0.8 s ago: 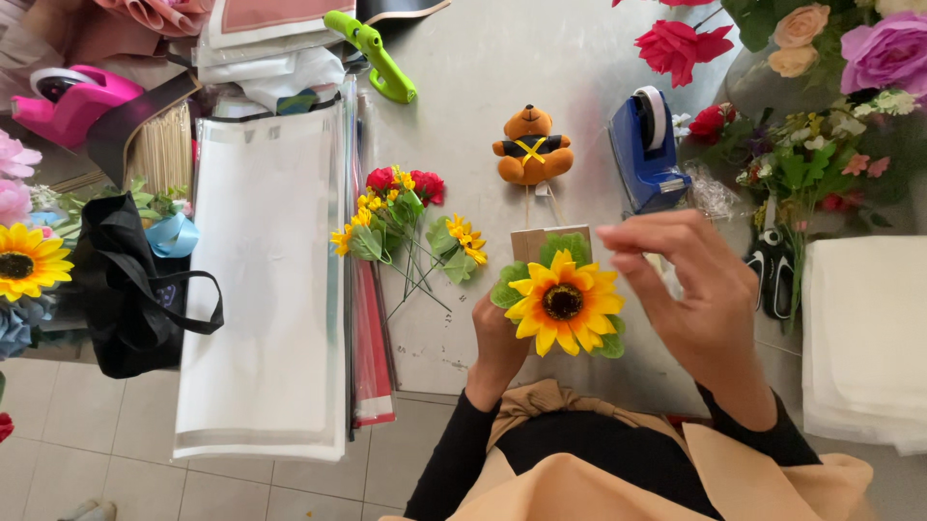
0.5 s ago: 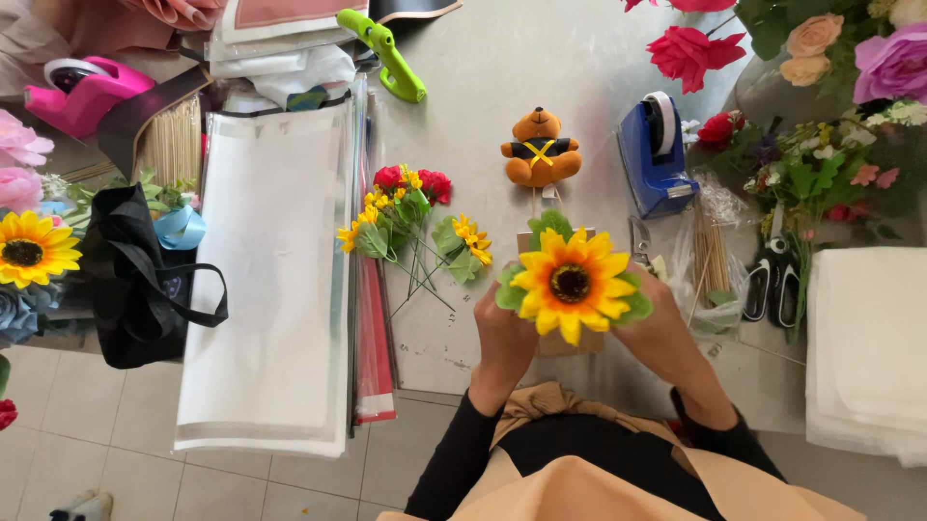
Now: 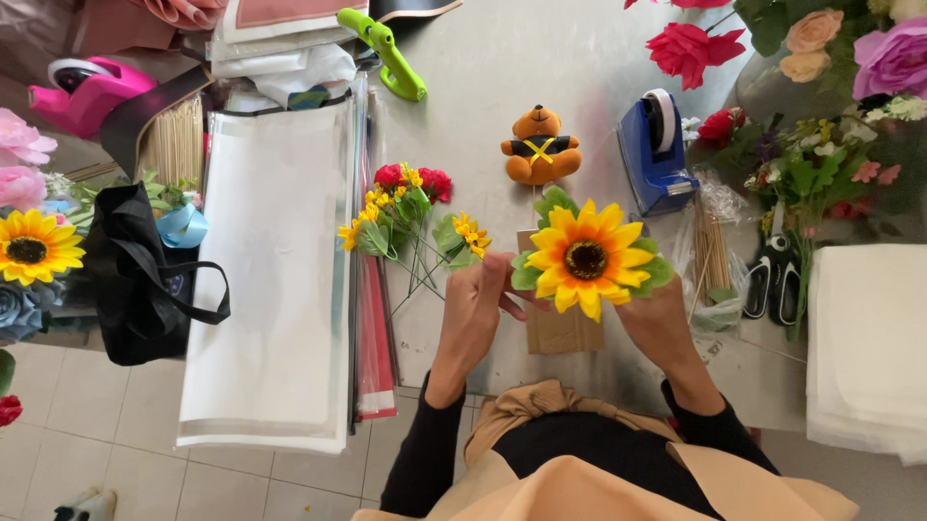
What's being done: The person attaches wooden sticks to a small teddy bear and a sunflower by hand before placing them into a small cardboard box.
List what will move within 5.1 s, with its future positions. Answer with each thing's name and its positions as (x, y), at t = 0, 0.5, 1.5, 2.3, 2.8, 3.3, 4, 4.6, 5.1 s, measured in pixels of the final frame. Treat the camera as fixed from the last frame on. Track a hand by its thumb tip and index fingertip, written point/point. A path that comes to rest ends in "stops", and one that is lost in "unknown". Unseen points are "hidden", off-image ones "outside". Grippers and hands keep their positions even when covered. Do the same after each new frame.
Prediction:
large artificial sunflower: (585, 260) (576, 203) (586, 254) (564, 271) (565, 289) (585, 276) (570, 292) (554, 290) (555, 298)
left hand: (499, 255)/(548, 291) (544, 295)/(524, 306) (561, 294)/(544, 276) (531, 298)/(522, 289) (562, 313)/(549, 283) (555, 303)/(560, 284) (542, 305)/(538, 288) (532, 309)/(531, 293) (535, 312)/(528, 301)
right hand: (602, 285)/(597, 271) (586, 276)/(582, 271) (579, 309)/(575, 284) (564, 319)/(562, 317) (571, 317)/(575, 297) (548, 295)/(555, 276) (558, 315)/(567, 303) (563, 305)/(560, 302) (567, 311)/(565, 297)

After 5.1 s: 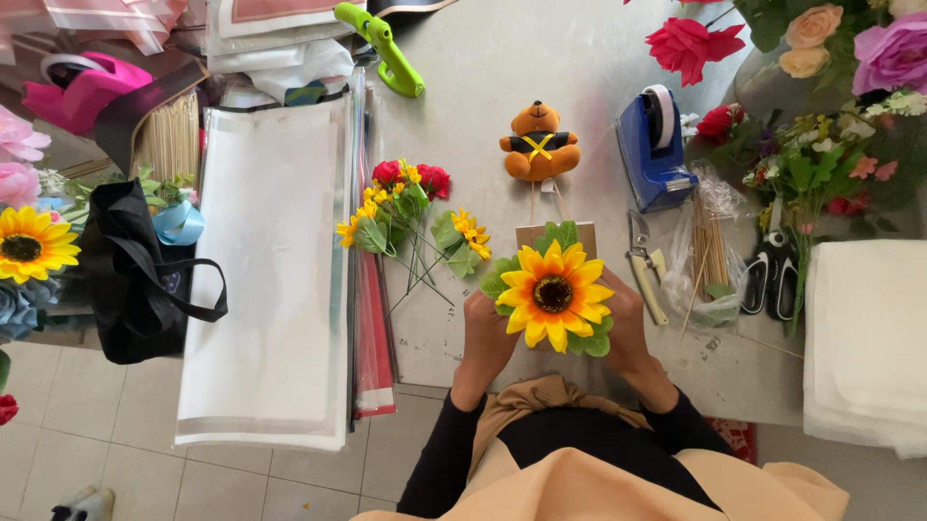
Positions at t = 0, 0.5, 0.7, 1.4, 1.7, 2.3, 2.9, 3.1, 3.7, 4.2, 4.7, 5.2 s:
large artificial sunflower: (553, 294) (571, 259) (593, 228) (688, 173) (681, 188) (625, 215) (583, 245) (581, 239) (584, 225) (579, 208) (576, 224) (567, 219)
small cardboard box: (539, 236) (539, 236) (539, 236) (564, 275) (541, 227) (532, 217) (516, 220) (513, 222) (517, 226) stops
small brown teddy bear on sticks: (539, 143) (539, 143) (539, 143) (531, 108) (530, 101) (547, 111) (546, 111) (549, 112) (551, 119) (545, 120) (548, 128) (550, 129)
left hand: (533, 307)/(527, 297) (553, 284)/(522, 235) (544, 266)/(497, 235) (562, 266)/(537, 219) (546, 253)/(518, 202) (552, 240)/(524, 185) (553, 244)/(527, 183) (548, 241)/(523, 184) (546, 244)/(524, 188) (547, 243)/(523, 192) (546, 249)/(522, 194) (548, 252)/(526, 199)
right hand: (566, 306)/(563, 292) (577, 293)/(585, 281) (602, 278)/(603, 276) (607, 241)/(600, 233) (586, 216)/(572, 214) (575, 216)/(569, 215) (621, 254)/(619, 253) (628, 258)/(628, 258) (590, 246)/(593, 248) (574, 230)/(579, 235) (579, 234)/(587, 242) (588, 233)/(588, 252)

